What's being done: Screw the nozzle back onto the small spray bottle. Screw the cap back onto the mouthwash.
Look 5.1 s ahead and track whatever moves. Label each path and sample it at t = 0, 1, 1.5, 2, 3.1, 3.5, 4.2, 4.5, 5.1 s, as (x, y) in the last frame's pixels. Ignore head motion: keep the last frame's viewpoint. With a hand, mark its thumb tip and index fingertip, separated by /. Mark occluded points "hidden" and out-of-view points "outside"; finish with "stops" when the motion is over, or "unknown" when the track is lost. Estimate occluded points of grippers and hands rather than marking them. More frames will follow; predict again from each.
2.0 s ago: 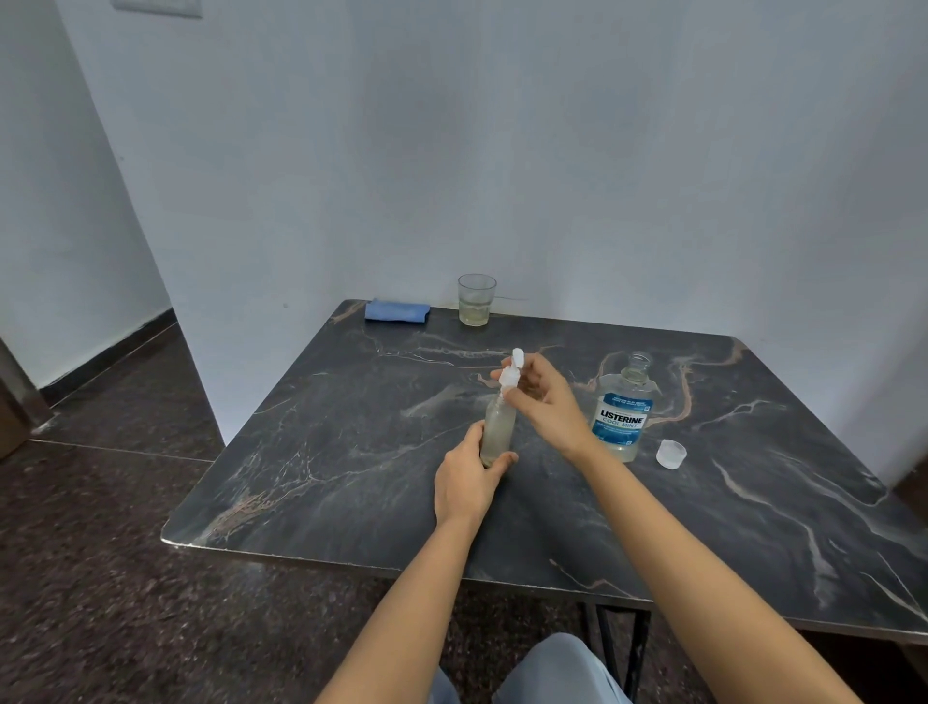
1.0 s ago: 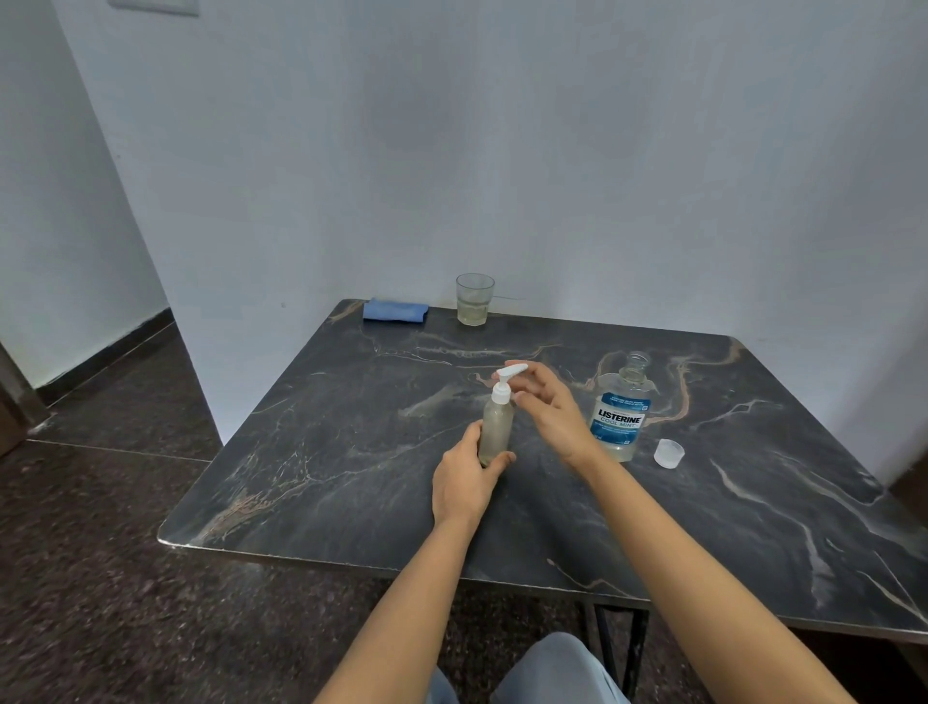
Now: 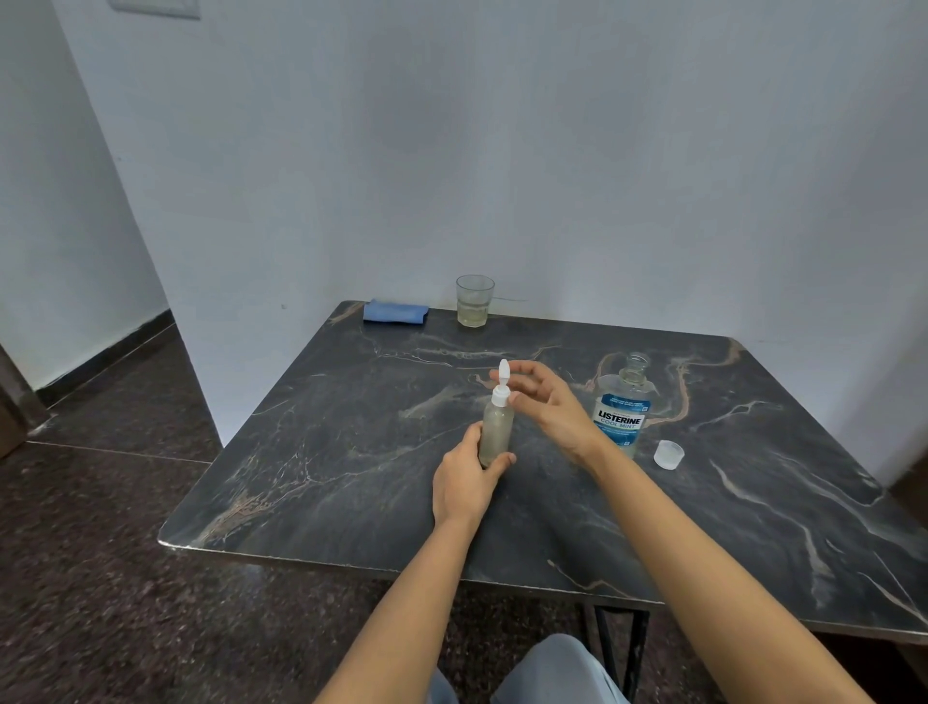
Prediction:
translucent white mouthwash cap: (668, 456) (668, 456) (668, 456) (668, 456) (668, 454) (681, 354) (640, 362) (642, 365) (633, 362)
left hand: (514, 452)/(492, 430) (512, 449)/(489, 427) (507, 449)/(486, 432) (495, 449)/(485, 439) (604, 470)/(570, 443) (602, 449)/(570, 407) (597, 446)/(590, 424) (597, 447)/(588, 422) (598, 452)/(588, 433)
right hand: (505, 396)/(503, 371) (495, 399)/(484, 384) (495, 397)/(499, 382) (495, 396)/(496, 383) (656, 456)/(672, 443) (673, 366)/(683, 330) (627, 369)/(636, 364) (635, 369)/(626, 360) (616, 356)/(661, 369)

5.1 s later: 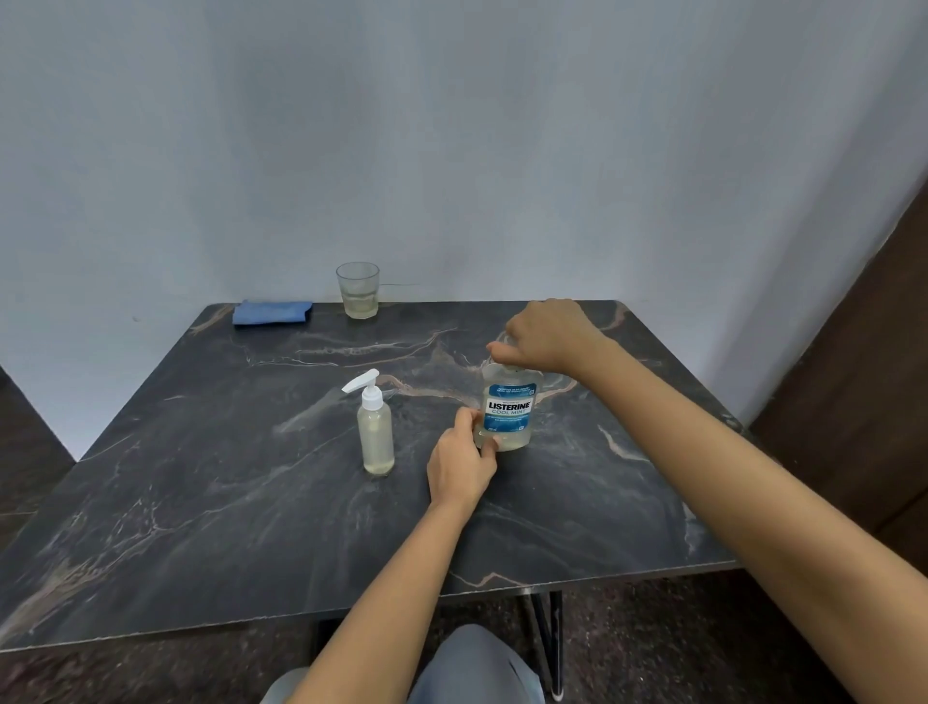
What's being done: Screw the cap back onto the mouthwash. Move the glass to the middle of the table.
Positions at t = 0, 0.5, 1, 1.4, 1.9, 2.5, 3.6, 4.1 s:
clear drinking glass: (358, 290) (358, 290) (358, 290) (358, 290) (358, 290) (358, 287) (331, 318) (299, 397)
left hand: (490, 437)/(479, 419) (490, 439)/(477, 417) (431, 467)/(424, 461) (313, 446)/(310, 447) (341, 346)/(323, 337) (371, 292)/(324, 275) (351, 318)/(313, 299) (324, 405)/(278, 368)
right hand: (492, 338)/(535, 346) (495, 337)/(533, 362) (467, 333)/(490, 333) (420, 411)/(419, 405) (399, 357)/(408, 344) (396, 349)/(407, 351) (398, 350)/(408, 353) (403, 345)/(397, 337)

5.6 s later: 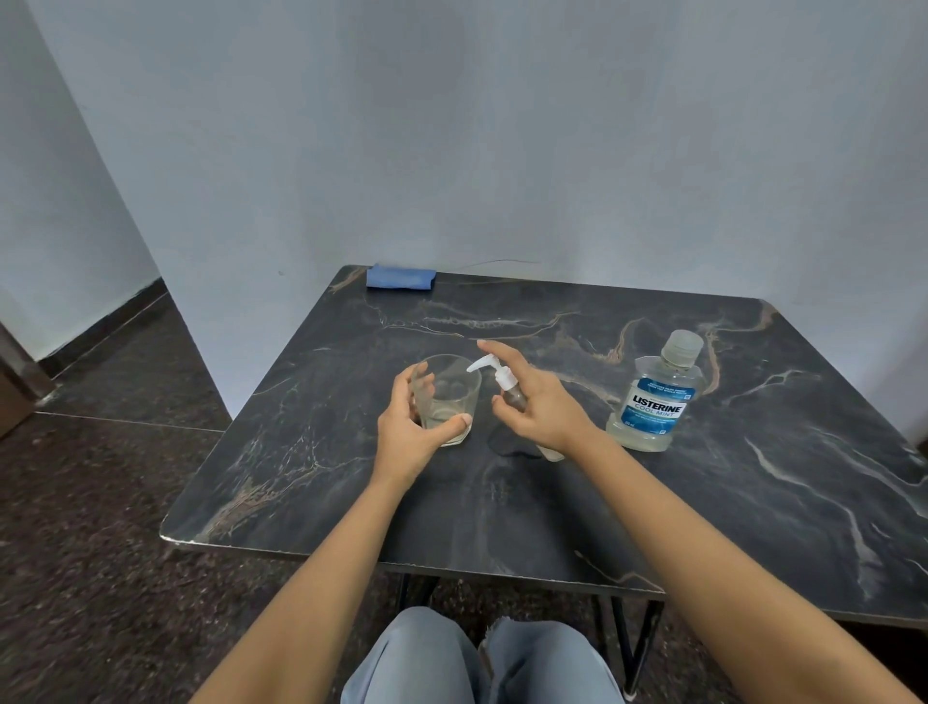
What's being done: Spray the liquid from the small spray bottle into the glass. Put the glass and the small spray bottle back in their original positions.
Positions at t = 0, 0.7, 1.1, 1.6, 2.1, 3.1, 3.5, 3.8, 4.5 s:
white pump nozzle: (496, 369) (487, 364) (484, 364) (484, 366) (540, 320) (552, 339) (551, 260) (551, 223) (541, 227)
small clear spray bottle: (531, 418) (522, 411) (522, 411) (521, 413) (536, 384) (543, 388) (537, 303) (538, 261) (534, 263)
clear drinking glass: (445, 399) (447, 399) (446, 399) (447, 398) (446, 398) (447, 391) (467, 299) (478, 261) (482, 261)
left hand: (468, 421)/(430, 366) (468, 421)/(431, 367) (469, 420)/(432, 366) (468, 420)/(432, 366) (470, 421)/(431, 366) (472, 411)/(432, 371) (489, 309)/(453, 285) (494, 271)/(462, 252) (496, 267)/(468, 250)
right hand: (496, 396)/(480, 343) (490, 384)/(474, 350) (488, 384)/(472, 352) (486, 390)/(468, 352) (503, 355)/(543, 312) (527, 382)/(550, 362) (529, 296)/(548, 281) (534, 258)/(549, 246) (525, 264)/(542, 255)

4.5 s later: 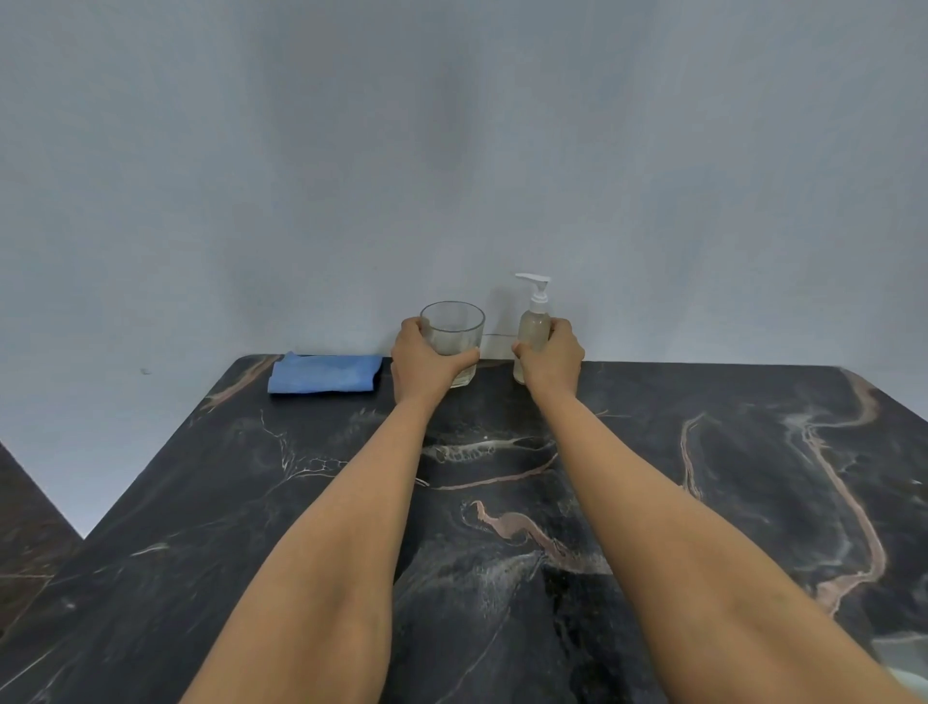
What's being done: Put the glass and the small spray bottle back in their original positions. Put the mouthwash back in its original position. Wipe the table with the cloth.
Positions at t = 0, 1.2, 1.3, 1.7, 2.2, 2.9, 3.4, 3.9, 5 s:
translucent white mouthwash cap: outside outside outside outside outside (716, 259) (666, 282) stops
Listerine mouthwash bottle: outside outside outside outside (884, 650) (685, 332) (651, 340) stops
left hand: (475, 351)/(430, 326) (562, 654)/(515, 602) outside/(529, 672) outside (492, 659)/(459, 611) (476, 446)/(457, 429) (482, 450)/(459, 444) (476, 448)/(458, 444) (270, 523)/(261, 499)
right hand: (518, 343)/(541, 326) outside/(689, 644) outside outside (768, 662)/(890, 623) (632, 359)/(695, 341) (609, 362)/(665, 346) (609, 379)/(679, 365) (334, 396)/(327, 364)

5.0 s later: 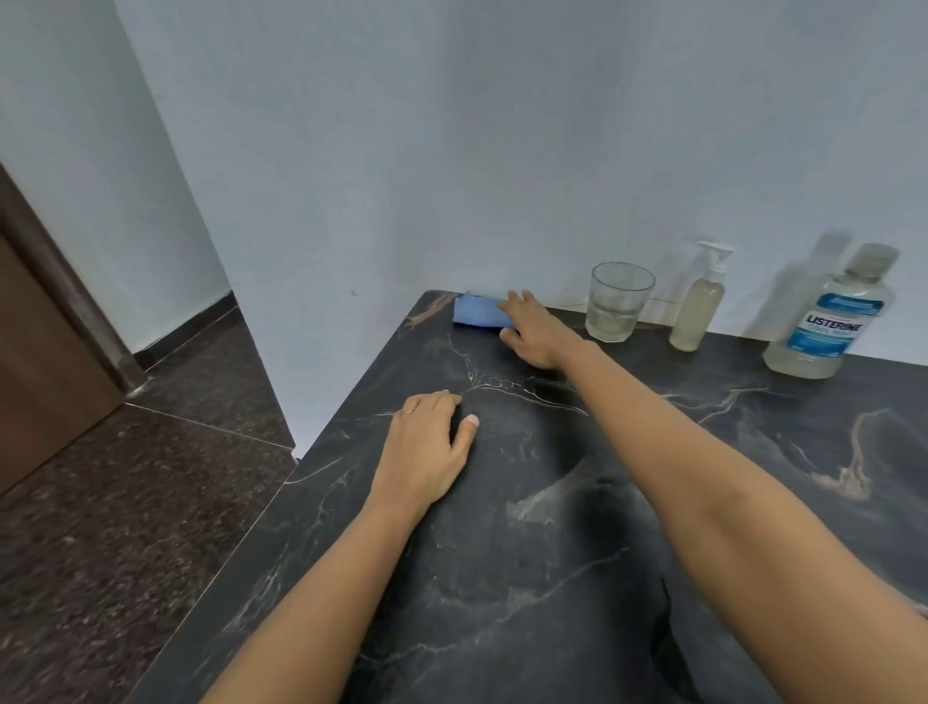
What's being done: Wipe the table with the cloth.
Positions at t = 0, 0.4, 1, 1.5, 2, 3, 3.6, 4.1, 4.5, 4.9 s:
folded blue cloth: (487, 312) (470, 346) (563, 363) (629, 470) (678, 474) outside (802, 653) (597, 607) (752, 688) (546, 557)
left hand: (470, 414)/(458, 397) (469, 411)/(459, 407) (463, 411)/(460, 418) (451, 423)/(449, 443) (463, 509)/(458, 495) (490, 619)/(470, 572) (481, 627)/(469, 585) (463, 617)/(450, 576) (443, 599)/(447, 563) (431, 608)/(440, 554)
right hand: (507, 332)/(501, 305) (476, 340)/(473, 334) (561, 364)/(553, 348) (607, 469)/(614, 433) (674, 486)/(674, 445) outside/(707, 640) (805, 703)/(795, 612) (600, 638)/(597, 559) outside/(742, 626) (545, 586)/(541, 519)

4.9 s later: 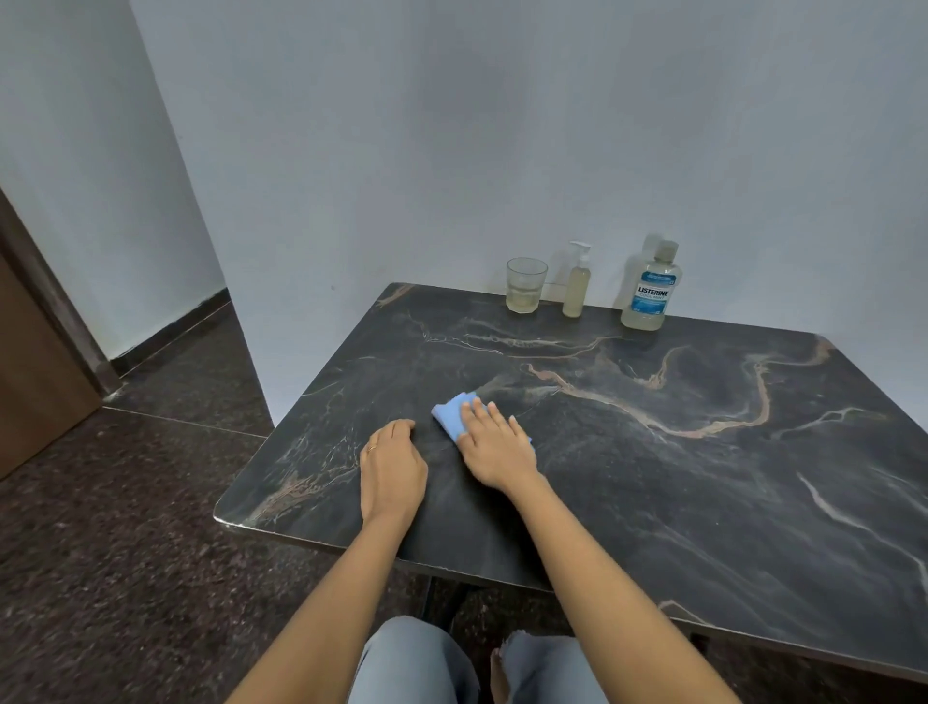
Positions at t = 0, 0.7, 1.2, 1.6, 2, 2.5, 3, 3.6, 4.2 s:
folded blue cloth: (471, 424) (482, 444) (581, 401) (464, 413) (557, 370) (494, 459) (579, 475) (662, 508) (665, 492)
left hand: (402, 442)/(407, 421) (402, 444)/(406, 421) (402, 444)/(407, 420) (402, 445)/(406, 418) (401, 442)/(404, 417) (404, 441)/(406, 422) (421, 440)/(422, 434) (428, 444)/(427, 444) (427, 443)/(428, 444)
right hand: (468, 432)/(468, 403) (469, 446)/(474, 413) (579, 409)/(585, 388) (450, 419)/(455, 391) (548, 375)/(557, 355) (478, 466)/(494, 431) (574, 486)/(578, 450) (657, 519)/(661, 482) (668, 502)/(670, 466)

